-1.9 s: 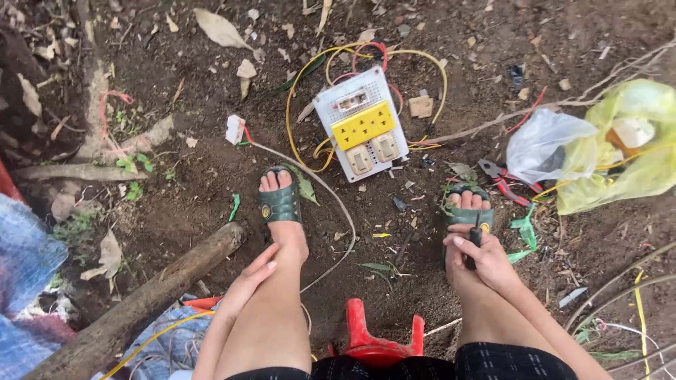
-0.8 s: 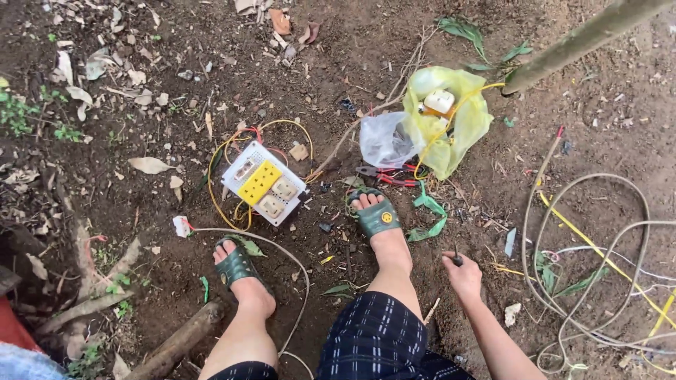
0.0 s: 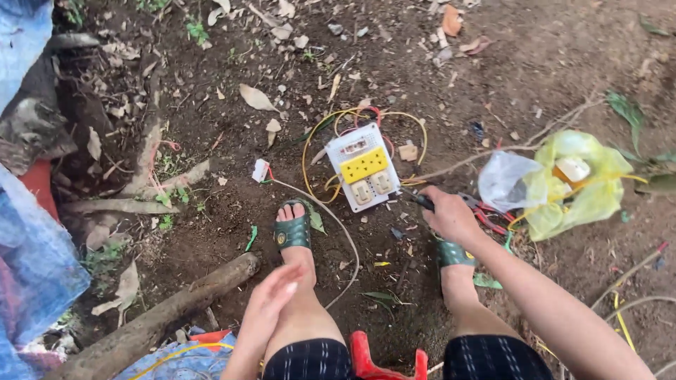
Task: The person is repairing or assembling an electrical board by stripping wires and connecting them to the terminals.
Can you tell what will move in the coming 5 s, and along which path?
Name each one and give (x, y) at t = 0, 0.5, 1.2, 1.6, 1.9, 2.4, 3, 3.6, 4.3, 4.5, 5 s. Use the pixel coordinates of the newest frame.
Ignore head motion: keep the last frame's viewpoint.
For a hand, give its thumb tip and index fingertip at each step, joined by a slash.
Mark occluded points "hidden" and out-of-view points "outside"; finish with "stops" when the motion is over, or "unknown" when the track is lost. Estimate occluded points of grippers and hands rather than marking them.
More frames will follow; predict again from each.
white electrical board with yellow sockets and wires: (362, 167) (362, 141) (358, 141) (361, 139) (375, 143) (401, 149) (406, 152) (408, 153) (404, 153) (402, 154) (397, 158)
black-handled screwdriver: (419, 198) (419, 168) (419, 164) (419, 154) (434, 172) (452, 183) (454, 188) (454, 190) (450, 189) (448, 190) (442, 187)
left hand: (296, 281)/(303, 263) (365, 185)/(349, 184) (370, 176)/(357, 172) (370, 178)/(351, 165) (370, 202)/(358, 166) (393, 214)/(375, 177) (399, 210)/(374, 170) (397, 198)/(378, 170) (395, 203)/(377, 174) (394, 203)/(379, 183) (392, 219)/(376, 184)
right hand: (425, 212)/(422, 198) (403, 176)/(407, 169) (396, 166)/(407, 165) (398, 163)/(408, 157) (411, 184)/(420, 168) (419, 199)/(440, 174) (422, 205)/(441, 181) (426, 203)/(442, 182) (419, 206)/(438, 185) (418, 205)/(437, 186) (417, 196)/(431, 193)

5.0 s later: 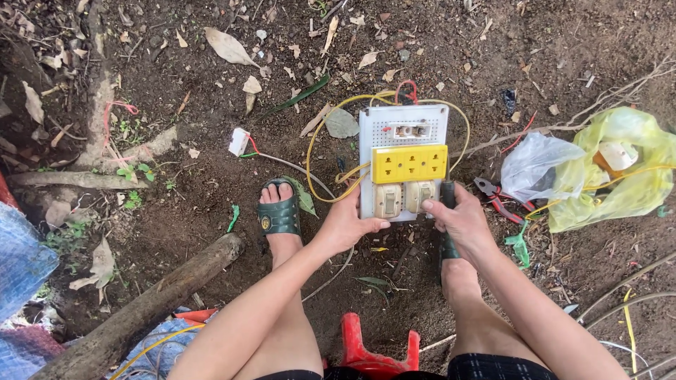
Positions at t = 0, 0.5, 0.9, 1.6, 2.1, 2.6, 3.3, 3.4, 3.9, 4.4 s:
white electrical board with yellow sockets and wires: (404, 161) (386, 166) stops
black-handled screwdriver: (448, 190) (454, 194) (423, 209) (407, 209) (406, 208) (392, 205) (396, 206) (393, 206) (399, 204) (387, 204)
left hand: (390, 224)/(373, 180) (375, 211)/(358, 184) (373, 204)/(356, 184) (374, 205)/(354, 186) (374, 205)/(357, 184) (369, 202)/(351, 180) stops
right hand: (419, 199)/(434, 195) (436, 206)/(440, 199) (427, 224)/(422, 198) (414, 223)/(410, 202) (413, 215)/(410, 206) (413, 223)/(403, 203) (406, 218)/(407, 214) (406, 219)/(406, 217) (392, 212)/(400, 191) (395, 214)/(387, 205)

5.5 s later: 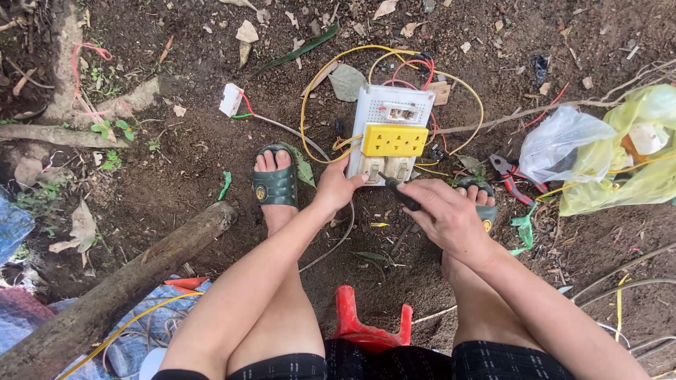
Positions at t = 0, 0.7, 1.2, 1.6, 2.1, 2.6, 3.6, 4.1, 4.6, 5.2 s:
right hand: (403, 205)/(399, 191) (412, 196)/(405, 185) (408, 190)/(411, 182) (403, 198)/(403, 192) (401, 191)/(421, 182) (402, 190)/(404, 182) (397, 193)/(405, 170) (397, 195)/(402, 190) (400, 193)/(406, 182) (408, 183)/(417, 173)

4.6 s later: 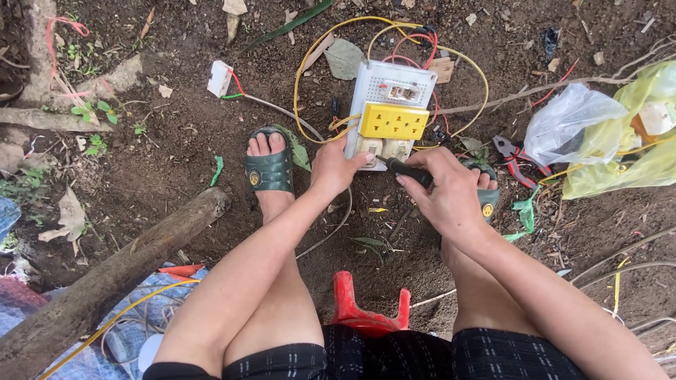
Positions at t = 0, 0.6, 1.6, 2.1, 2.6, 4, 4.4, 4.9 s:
white electrical board with yellow sockets and wires: (390, 116) (390, 116) (403, 95) stops
black-handled screwdriver: (407, 171) (403, 163) (414, 150) (404, 147) (400, 150) (403, 151) (409, 153) (409, 149)
left hand: (374, 158)/(352, 137) (375, 158)/(353, 139) (371, 143)/(354, 120) stops
right hand: (400, 177)/(406, 165) (409, 167)/(418, 156) (414, 162)/(416, 150) (413, 158)/(422, 150) (408, 166)/(411, 153) (410, 168)/(417, 154) (409, 165)/(419, 138) (414, 156)/(418, 134)

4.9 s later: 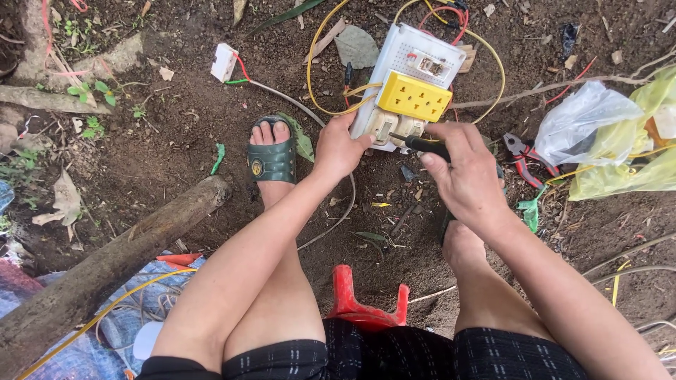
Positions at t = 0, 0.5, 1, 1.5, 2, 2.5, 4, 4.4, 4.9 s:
black-handled screwdriver: (420, 145) (407, 144) (410, 148) (408, 149) (406, 154) (398, 149) (368, 180) (375, 162) (372, 167)
left hand: (375, 140)/(360, 111) (377, 136)/(361, 110) (375, 137)/(357, 110) (378, 140)/(359, 114) (371, 141)/(356, 113) (381, 154)/(405, 124) (375, 166)/(381, 160) (353, 154)/(363, 148) (374, 160)/(369, 163)
right hand: (425, 152)/(430, 130) (419, 161)/(415, 154) (423, 166)/(415, 165) (416, 164)/(413, 154) (415, 171)/(413, 154) (389, 157)/(391, 138) (365, 187)/(373, 176) (373, 200)/(368, 192) (370, 205)/(361, 190)

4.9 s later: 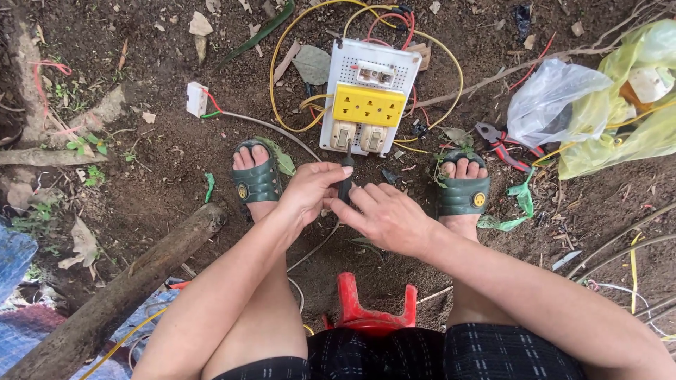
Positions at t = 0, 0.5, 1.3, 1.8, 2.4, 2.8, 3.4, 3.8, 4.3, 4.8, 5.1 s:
black-handled screwdriver: (346, 177) (355, 177) (352, 159) (337, 178) (348, 171) (342, 168) (331, 148) (335, 150) (332, 159) (337, 171) (329, 163)
left hand: (350, 170)/(348, 172) (360, 169)/(358, 175) (342, 177)/(359, 143) (349, 179)/(347, 167) (348, 184)/(352, 174) (352, 175)/(333, 174) (322, 171)/(319, 160) (325, 177)/(323, 171) (328, 169)/(322, 170) (336, 167)/(342, 173) (327, 170)/(316, 168)
right hand: (346, 216)/(335, 201) (365, 208)/(353, 205) (354, 185)/(354, 179) (390, 169)/(384, 160) (348, 188)/(337, 209) (335, 191)/(329, 212) (387, 191)/(383, 182) (398, 138)/(391, 97) (397, 145)/(398, 110) (399, 150)/(403, 109) (424, 177)/(421, 151)

